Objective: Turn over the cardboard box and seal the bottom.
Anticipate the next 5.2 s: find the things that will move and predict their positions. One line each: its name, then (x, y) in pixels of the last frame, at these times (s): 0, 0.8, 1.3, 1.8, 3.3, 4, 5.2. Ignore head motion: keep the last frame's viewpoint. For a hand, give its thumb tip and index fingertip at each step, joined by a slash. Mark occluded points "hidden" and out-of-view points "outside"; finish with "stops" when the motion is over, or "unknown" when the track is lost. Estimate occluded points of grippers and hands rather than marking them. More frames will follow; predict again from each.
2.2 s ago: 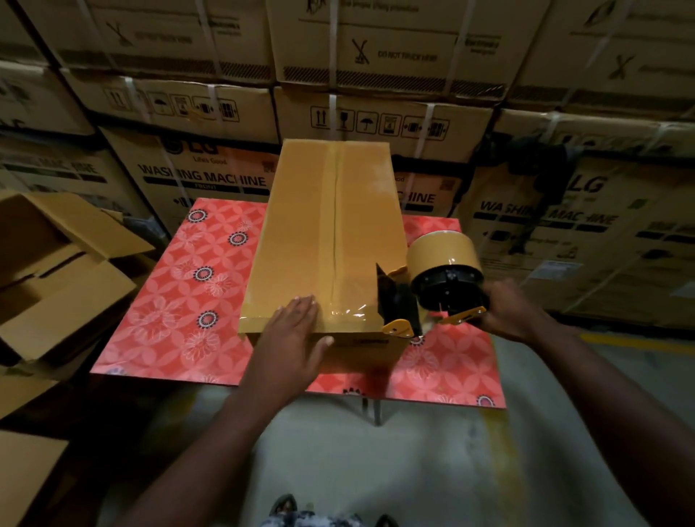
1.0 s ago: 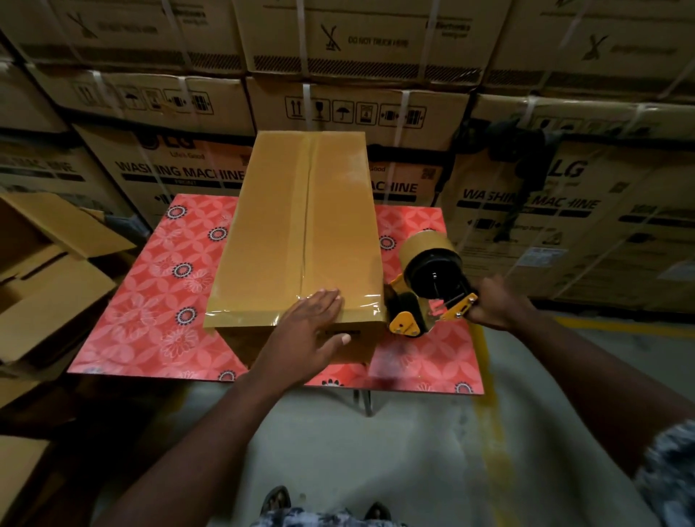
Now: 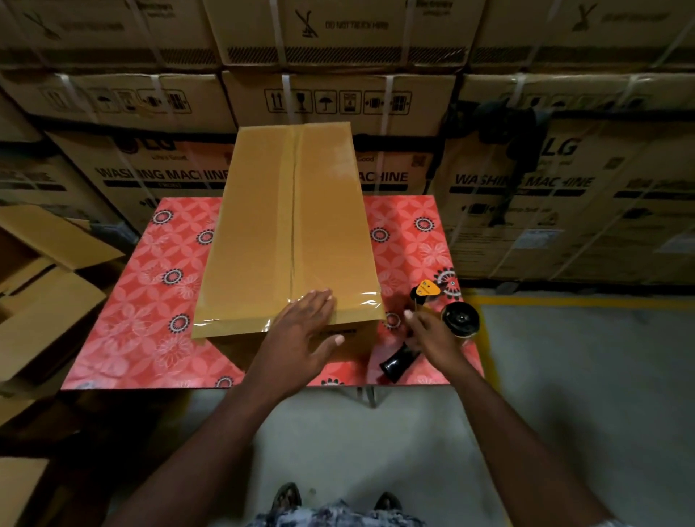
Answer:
left hand: (340, 334)/(333, 291) (339, 334)/(332, 292) (354, 307)/(355, 294) (351, 319)/(352, 293) (282, 319)/(276, 285) (235, 321)/(236, 290) (255, 341)/(216, 319)
right hand: (407, 309)/(401, 325) (377, 323)/(380, 283) (367, 305)/(361, 284) (366, 319)/(361, 285) (344, 312)/(342, 281) (264, 314)/(274, 281) (195, 322)/(230, 285)

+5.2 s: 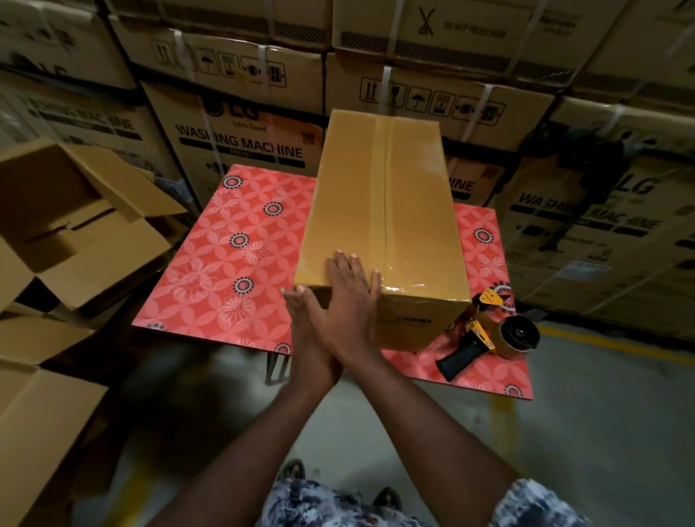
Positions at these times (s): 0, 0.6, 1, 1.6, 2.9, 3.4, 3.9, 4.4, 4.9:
brown taped cardboard box: (383, 223) (384, 221) (383, 219) (322, 246) (352, 217) (361, 221) (353, 224) (359, 225) (361, 223)
left hand: (342, 314)/(306, 287) (281, 284)/(271, 269) (307, 264)/(303, 247) (394, 335)/(357, 319) (243, 255)/(234, 238) (259, 229)/(257, 221) (258, 204)/(238, 189) (291, 272)/(270, 264) (293, 270)/(272, 264)
right hand: (302, 284)/(330, 257) (313, 299)/(329, 265) (441, 283)/(468, 279) (427, 257)/(445, 240) (424, 228)/(450, 221) (260, 288)/(295, 250) (285, 302)/(306, 256) (419, 305)/(427, 269) (462, 344)/(456, 349)

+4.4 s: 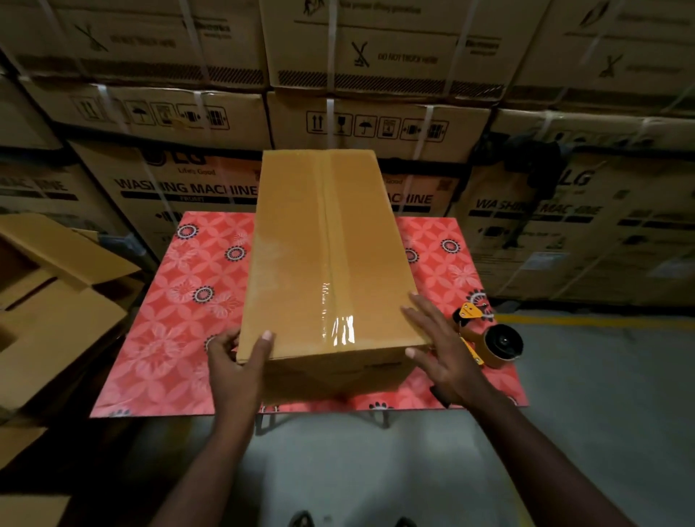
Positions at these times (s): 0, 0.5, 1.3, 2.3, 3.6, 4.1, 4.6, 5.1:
black and yellow tape dispenser: (482, 342) (477, 346) (375, 275) (299, 312) (293, 323) (289, 327) (285, 327) (349, 318)
left hand: (264, 335)/(239, 329) (266, 333)/(242, 329) (299, 314)/(326, 327) (221, 353)/(237, 359) (231, 362)/(240, 366) (233, 358)/(240, 363) (235, 339)/(250, 330) (241, 347)/(244, 336)
right hand: (405, 345)/(406, 304) (452, 366)/(446, 371) (393, 323)/(395, 304) (322, 345)/(331, 315) (333, 335)/(336, 317) (330, 338)/(340, 325) (338, 342)/(352, 342) (391, 339)/(411, 339)

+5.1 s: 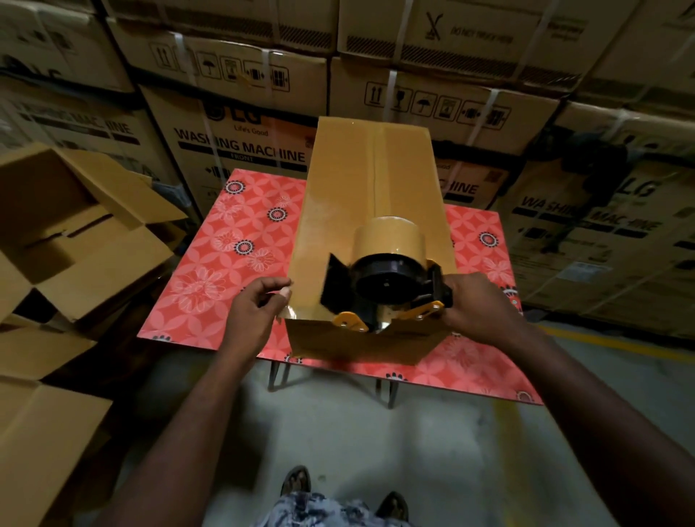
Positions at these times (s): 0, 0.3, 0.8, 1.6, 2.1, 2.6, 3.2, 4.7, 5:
black and yellow tape dispenser: (384, 285) (395, 285) (408, 290) (450, 292) (497, 305) (477, 328) (488, 332) (493, 328) (493, 328)
left hand: (283, 291)/(287, 282) (297, 295)/(301, 289) (345, 329)/(342, 292) (431, 340)/(415, 310) (431, 336)/(421, 294) (429, 334)/(418, 294) (431, 335)/(419, 293) (424, 335)/(418, 296) (423, 334)/(418, 296)
right hand: (426, 307)/(446, 309) (436, 313)/(457, 317) (461, 309)/(485, 314) (498, 326)/(512, 325) (545, 335)/(552, 332) (493, 361)/(504, 376) (471, 345)/(470, 363) (454, 310)/(446, 293) (451, 320)/(444, 294)

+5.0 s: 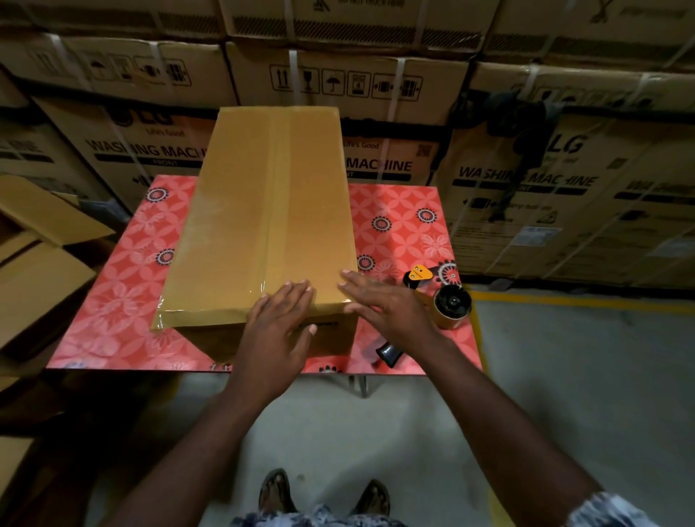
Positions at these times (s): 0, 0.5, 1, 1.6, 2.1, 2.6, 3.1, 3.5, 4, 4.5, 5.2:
left hand: (313, 324)/(310, 285) (312, 307)/(310, 287) (311, 314)/(306, 291) (294, 306)/(300, 289) (283, 319)/(295, 291) (248, 320)/(258, 293) (207, 314)/(221, 291) (210, 321)/(221, 293) (180, 312)/(185, 280) (162, 322)/(158, 286) (205, 374)/(167, 321)
right hand: (346, 305)/(341, 279) (334, 304)/(332, 280) (328, 314)/(331, 280) (310, 306)/(311, 280) (323, 312)/(312, 281) (272, 314)/(283, 275) (242, 314)/(245, 279) (236, 315)/(236, 282) (201, 308)/(213, 279) (207, 319)/(197, 286) (172, 317)/(199, 280)

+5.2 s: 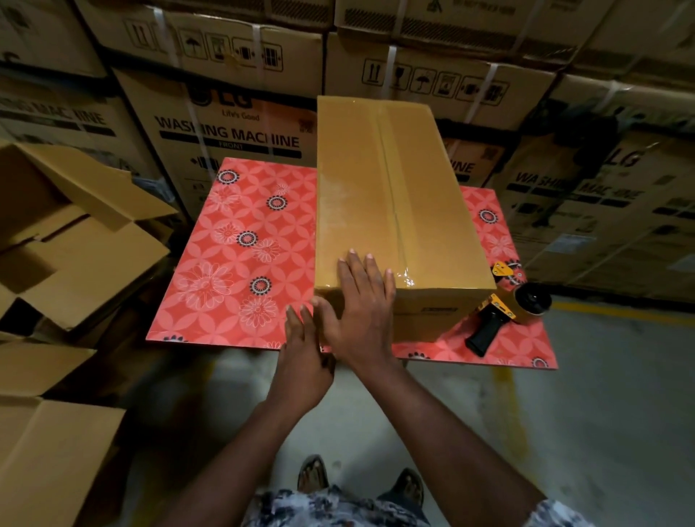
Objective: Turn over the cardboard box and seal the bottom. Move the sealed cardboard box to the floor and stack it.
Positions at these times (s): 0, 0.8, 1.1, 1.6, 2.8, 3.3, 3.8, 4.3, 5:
brown taped cardboard box: (391, 212) (388, 215) (388, 236) (383, 247) (402, 230) (488, 203) (585, 225) (653, 225) outside
left hand: (334, 352)/(300, 299) (336, 250)/(317, 239) (317, 281)/(313, 260) (331, 230)/(321, 214) (361, 171)/(366, 182) (460, 140)/(458, 147) (580, 159)/(586, 167) (649, 167)/(628, 169) outside/(668, 224)
right hand: (321, 294)/(345, 260) (459, 256)/(489, 255) (464, 296)/(476, 291) (446, 235)/(445, 235) (477, 207)/(472, 201) (618, 181)/(607, 178) outside outside outside

